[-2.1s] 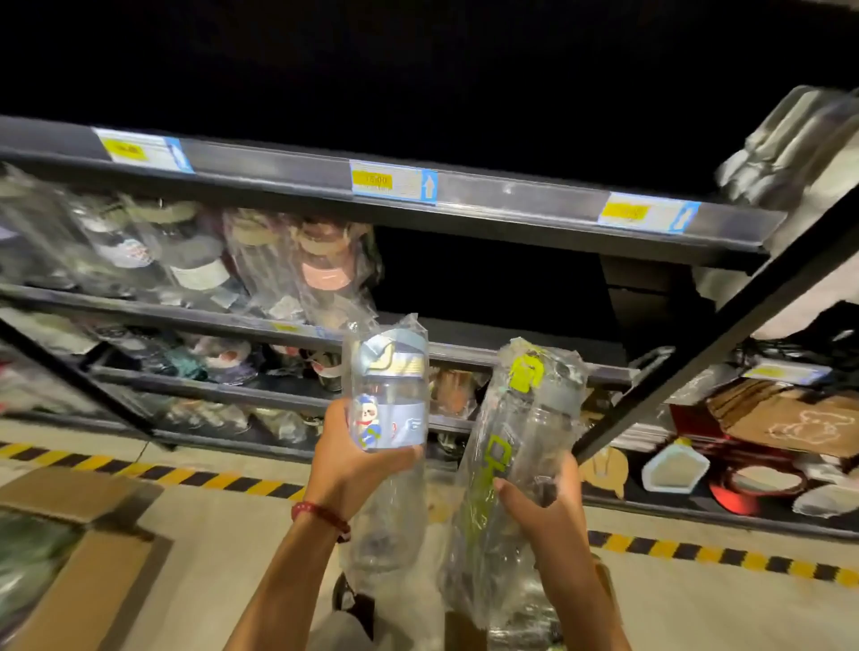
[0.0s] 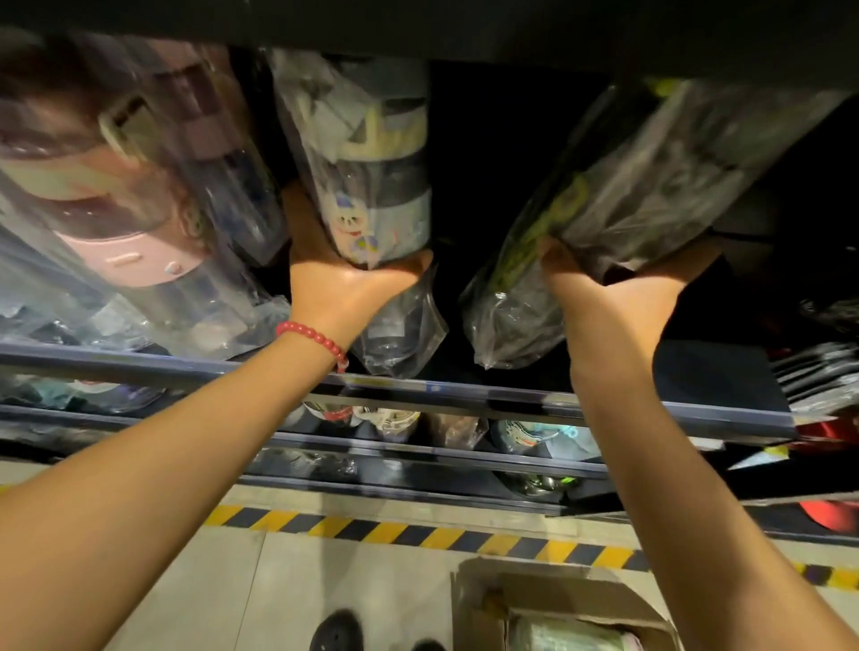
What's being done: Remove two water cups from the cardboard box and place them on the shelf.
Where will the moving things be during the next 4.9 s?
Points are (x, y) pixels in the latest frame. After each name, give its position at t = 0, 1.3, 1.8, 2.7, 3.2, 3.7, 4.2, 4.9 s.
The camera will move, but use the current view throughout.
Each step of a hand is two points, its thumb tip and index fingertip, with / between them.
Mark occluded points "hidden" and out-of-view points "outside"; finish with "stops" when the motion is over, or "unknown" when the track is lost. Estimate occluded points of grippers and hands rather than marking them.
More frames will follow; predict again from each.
clear bottle with light blue lid and cartoon band: (376, 215) (373, 184) (371, 171) (369, 210) stops
clear bottle with gray lid and green strap: (617, 208) (498, 180) (484, 169) (476, 217) stops
left hand: (432, 263)/(398, 231) (399, 259)/(354, 217) (413, 238)/(357, 190) outside outside outside outside outside
right hand: (537, 240)/(635, 204) (444, 252)/(531, 186) (447, 240)/(520, 181) outside outside outside outside outside

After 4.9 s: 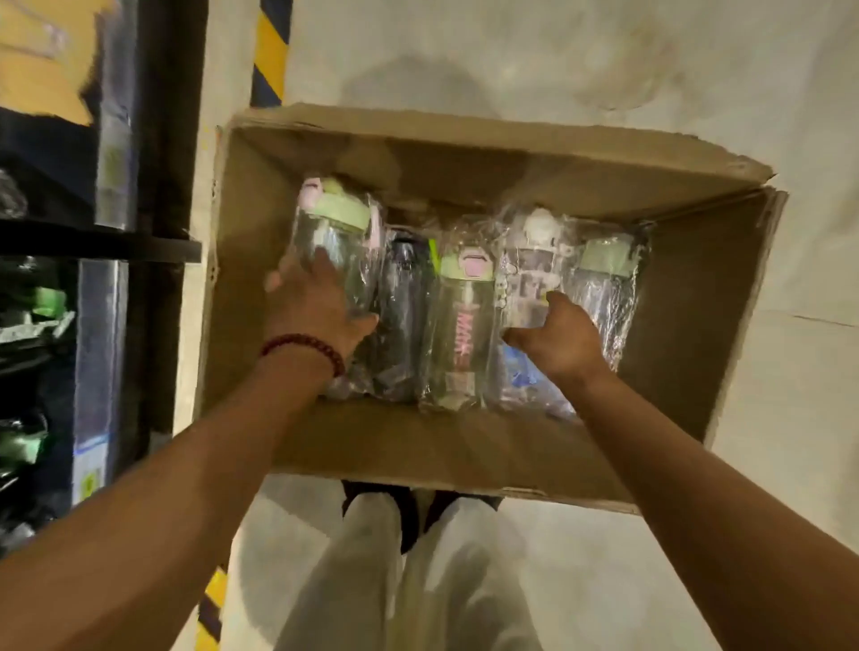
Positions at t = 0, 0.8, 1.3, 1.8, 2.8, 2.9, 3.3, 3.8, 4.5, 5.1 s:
green bottle with pink handle: (326, 275) (327, 287) (369, 331) (287, 328) hidden hidden hidden hidden hidden hidden
clear rabbit bottle with white lid: (532, 302) (532, 306) (530, 326) (621, 335) hidden hidden hidden hidden hidden hidden
left hand: (378, 313)/(319, 254) (367, 287)/(303, 250) (406, 342)/(352, 282) (369, 298)/(221, 193) unknown
right hand: (504, 329)/(542, 304) (493, 308)/(553, 306) (503, 341)/(533, 317) (570, 346)/(653, 271) unknown

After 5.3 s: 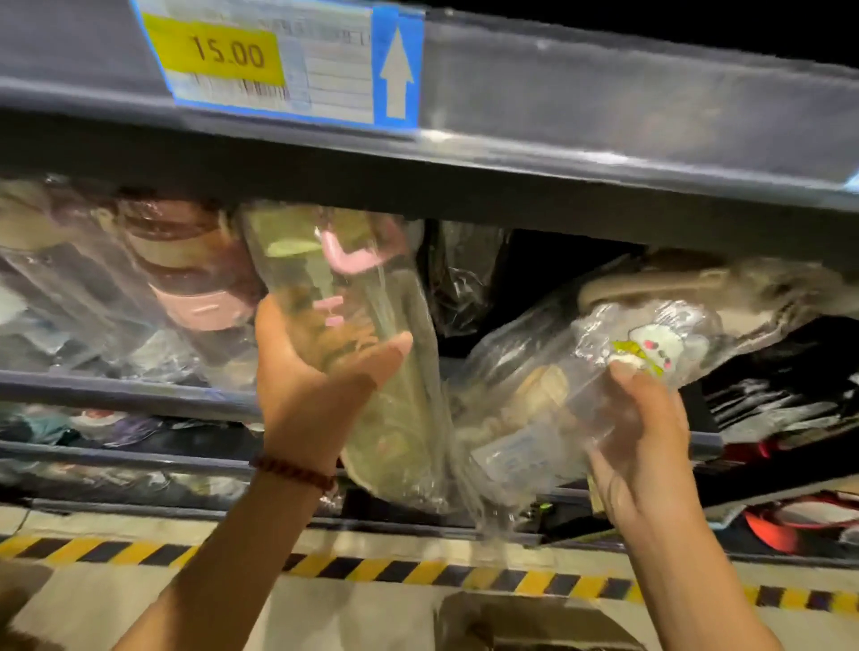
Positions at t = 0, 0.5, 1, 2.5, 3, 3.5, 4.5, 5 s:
green bottle with pink handle: (356, 349) (365, 294) (362, 291) (340, 284) (346, 289) (343, 313) hidden hidden
clear rabbit bottle with white lid: (617, 369) (623, 320) (534, 309) (473, 297) (473, 303) (458, 349) stops
left hand: (407, 344)/(332, 288) (410, 291)/(318, 245) (413, 321)/(335, 273) (384, 360)/(319, 321) (388, 358)/(327, 319) (365, 451)/(322, 361) outside outside
right hand: (600, 373)/(611, 356) (610, 314)/(654, 294) (471, 325)/(553, 299) (430, 382)/(469, 330) (429, 389)/(474, 327) (458, 429)/(504, 354) outside outside

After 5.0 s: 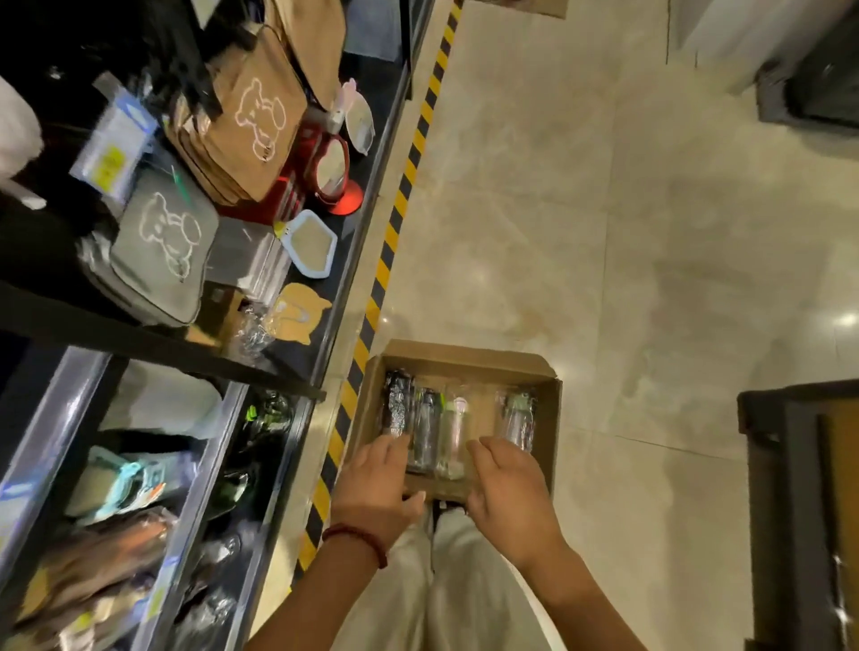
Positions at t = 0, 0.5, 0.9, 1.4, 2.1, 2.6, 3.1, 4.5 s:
black bottle in plastic wrap: (396, 405) (396, 405) (396, 405) (398, 410) (400, 406) (344, 357) (162, 513) outside
gray bottle with green latch and lettering: (427, 430) (427, 430) (427, 430) (428, 426) (448, 430) (441, 379) (385, 436) outside
left hand: (428, 480)/(409, 425) (422, 429)/(402, 400) (412, 432)/(388, 409) (415, 423)/(389, 420) (418, 411)/(385, 408) (380, 364)/(348, 351) (287, 464)/(202, 440) outside
right hand: (476, 501)/(467, 461) (443, 440)/(446, 422) (423, 426)/(430, 413) (414, 425)/(436, 414) (438, 428)/(462, 403) (421, 377)/(464, 335) (364, 452)/(401, 340) outside

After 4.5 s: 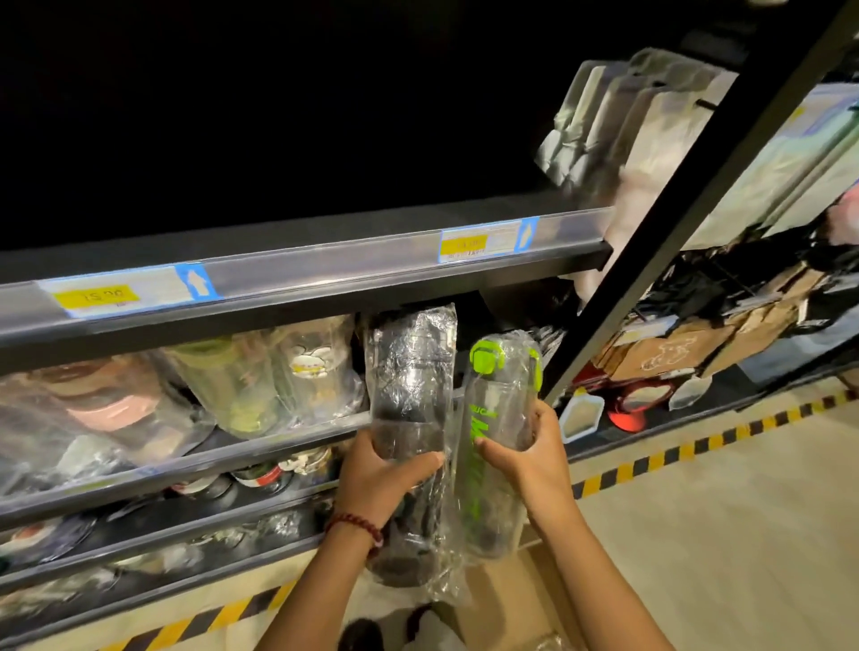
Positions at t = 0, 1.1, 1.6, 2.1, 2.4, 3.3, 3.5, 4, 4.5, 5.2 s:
black bottle in plastic wrap: (409, 443) (429, 334) (431, 330) (434, 325) (436, 323) (416, 303) (414, 303) (414, 315) stops
gray bottle with green latch and lettering: (494, 446) (495, 319) (492, 309) (479, 317) (483, 315) (458, 294) (458, 294) (455, 309) stops
left hand: (445, 455)/(404, 427) (420, 298)/(410, 295) unknown
right hand: (471, 439)/(512, 393) (492, 290)/(510, 281) (475, 306)/(513, 272) (458, 335)/(490, 294) (456, 359)/(479, 315) (439, 321)/(464, 285) (439, 322)/(461, 286) (438, 319)/(461, 293) (476, 419)/(490, 374) outside

